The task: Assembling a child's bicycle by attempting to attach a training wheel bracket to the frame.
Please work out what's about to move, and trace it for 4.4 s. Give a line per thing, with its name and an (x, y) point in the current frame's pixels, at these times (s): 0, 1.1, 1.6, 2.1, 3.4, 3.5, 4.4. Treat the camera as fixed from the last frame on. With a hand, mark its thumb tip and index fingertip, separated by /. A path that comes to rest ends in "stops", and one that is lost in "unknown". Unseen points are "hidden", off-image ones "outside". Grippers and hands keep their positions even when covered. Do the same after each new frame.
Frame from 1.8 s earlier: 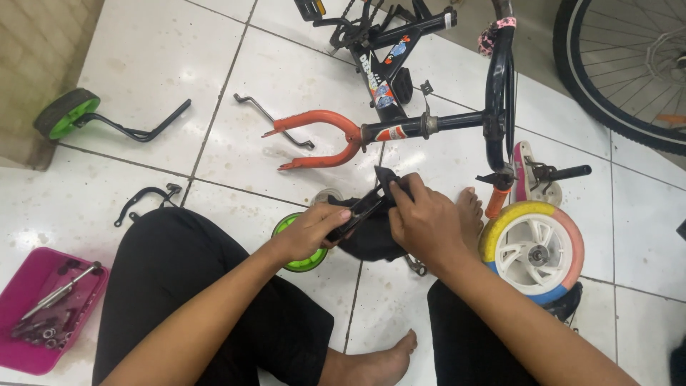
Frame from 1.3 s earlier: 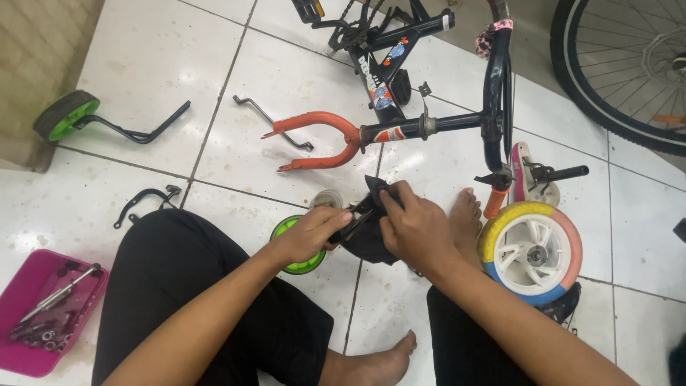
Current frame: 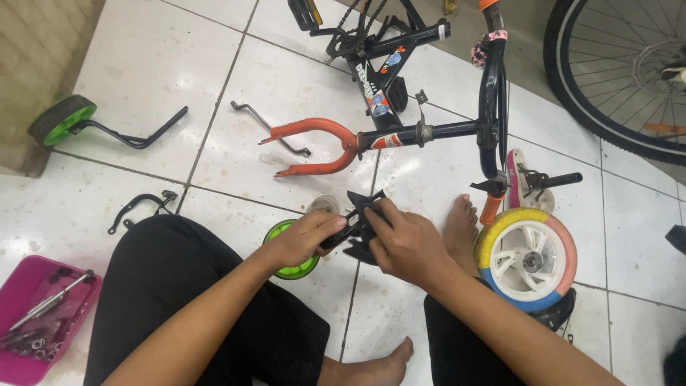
black cloth rag: (362, 236) (358, 236) (365, 241) (358, 239) (359, 258) (360, 253) (359, 237)
right hand: (380, 232)/(366, 212) (376, 232)/(364, 208) (389, 219)/(382, 196) (381, 228)/(371, 204) (377, 234)/(363, 210) (391, 219)/(382, 197) (382, 223)/(371, 199)

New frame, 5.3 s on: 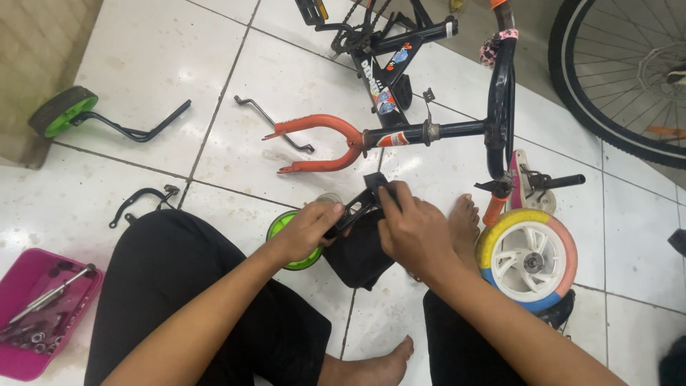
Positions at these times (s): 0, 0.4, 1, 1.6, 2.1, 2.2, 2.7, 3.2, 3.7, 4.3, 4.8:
black cloth rag: (359, 251) (361, 250) (354, 231) (344, 262) (338, 255) (336, 252) (345, 259) (342, 248) (343, 248) (338, 252) (342, 259)
left hand: (347, 196)/(342, 241) (347, 198)/(338, 241) (346, 199)/(335, 242) (343, 194)/(344, 236) (335, 193)/(343, 232) (336, 195)/(343, 237) (332, 190)/(340, 229) (333, 192)/(341, 232) (333, 194)/(341, 228) (337, 190)/(341, 224) (338, 189)/(342, 225)
right hand: (391, 214)/(381, 191) (392, 213)/(385, 189) (370, 234)/(353, 210) (370, 225)/(360, 202) (359, 236)/(345, 216) (349, 245)/(332, 228) (362, 236)/(346, 219) (364, 228)/(351, 212) (350, 243)/(335, 227) (362, 224)/(348, 209) (355, 231)/(343, 217)

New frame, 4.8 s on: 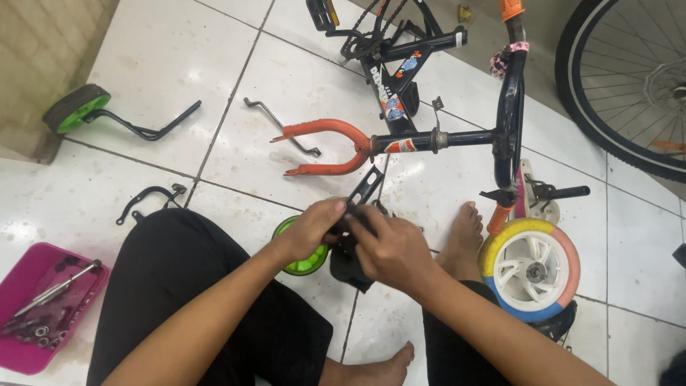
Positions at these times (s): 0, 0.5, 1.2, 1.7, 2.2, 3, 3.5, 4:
left hand: (346, 194)/(349, 229) (343, 196)/(341, 236) (340, 194)/(346, 230) (341, 196)/(351, 229) (347, 199)/(353, 233) (342, 193)/(369, 214) (344, 194)/(362, 227) (341, 193)/(362, 224)
right hand: (361, 235)/(349, 222) (366, 241)/(349, 222) (364, 238)/(348, 218) (363, 239)/(344, 224) (383, 222)/(367, 204) (354, 245)/(340, 232) (371, 228)/(358, 210) (369, 231)/(352, 215)

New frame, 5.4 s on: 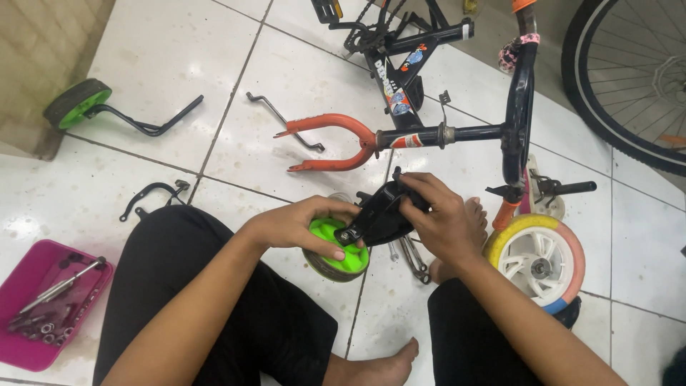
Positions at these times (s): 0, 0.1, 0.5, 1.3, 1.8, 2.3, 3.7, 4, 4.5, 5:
black cloth rag: (389, 223) (389, 223) (383, 237) (380, 227) (375, 236) (378, 233) (379, 232) (374, 233) stops
left hand: (346, 263)/(374, 227) (349, 262)/(376, 226) (345, 255)/(367, 230) (349, 249)/(369, 222) (350, 243)/(370, 215) stops
right hand: (404, 196)/(399, 178) (404, 197)/(399, 178) (407, 212)/(393, 185) (403, 216)/(390, 189) (388, 228)/(365, 208) (397, 218)/(378, 197) (393, 220)/(374, 205) (388, 231)/(363, 219) (392, 220)/(370, 202) (388, 225)/(368, 207)

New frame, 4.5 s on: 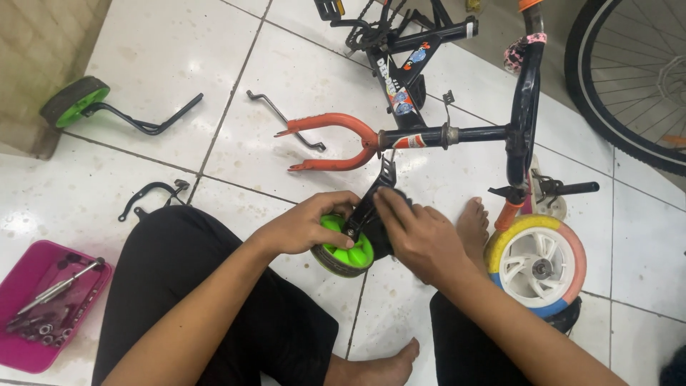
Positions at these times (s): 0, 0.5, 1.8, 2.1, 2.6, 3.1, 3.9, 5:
green training wheel with black bracket: (352, 228) (354, 228) (348, 226) (348, 226) (352, 229) (352, 232) (348, 248) (348, 247)
black cloth rag: (379, 233) (378, 236) (368, 266) (370, 269) (373, 264) (377, 245) (358, 219) (361, 217)
right hand: (396, 220)/(374, 202) (392, 226)/(372, 207) (387, 239)/(357, 221) (381, 248)/(354, 228) (390, 237)/(367, 221) (393, 234)/(371, 224) (377, 233)/(366, 218) (365, 244)/(361, 240)

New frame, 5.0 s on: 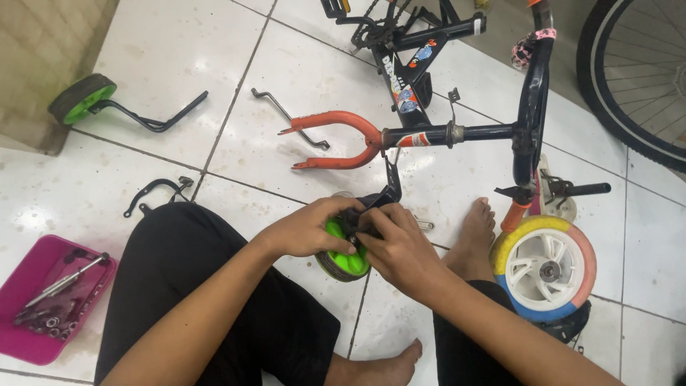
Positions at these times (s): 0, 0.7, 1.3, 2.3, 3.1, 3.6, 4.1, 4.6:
black cloth rag: (361, 217) (363, 221) (360, 223) (366, 229) (362, 225) (362, 224) (367, 222) (379, 213)
right hand: (365, 244)/(361, 240) (366, 241)/(355, 232) (367, 241)/(361, 241) (366, 248)/(358, 250) (362, 248)/(357, 249) (366, 245)/(358, 244) (367, 245)/(356, 242) (386, 223)/(369, 221)

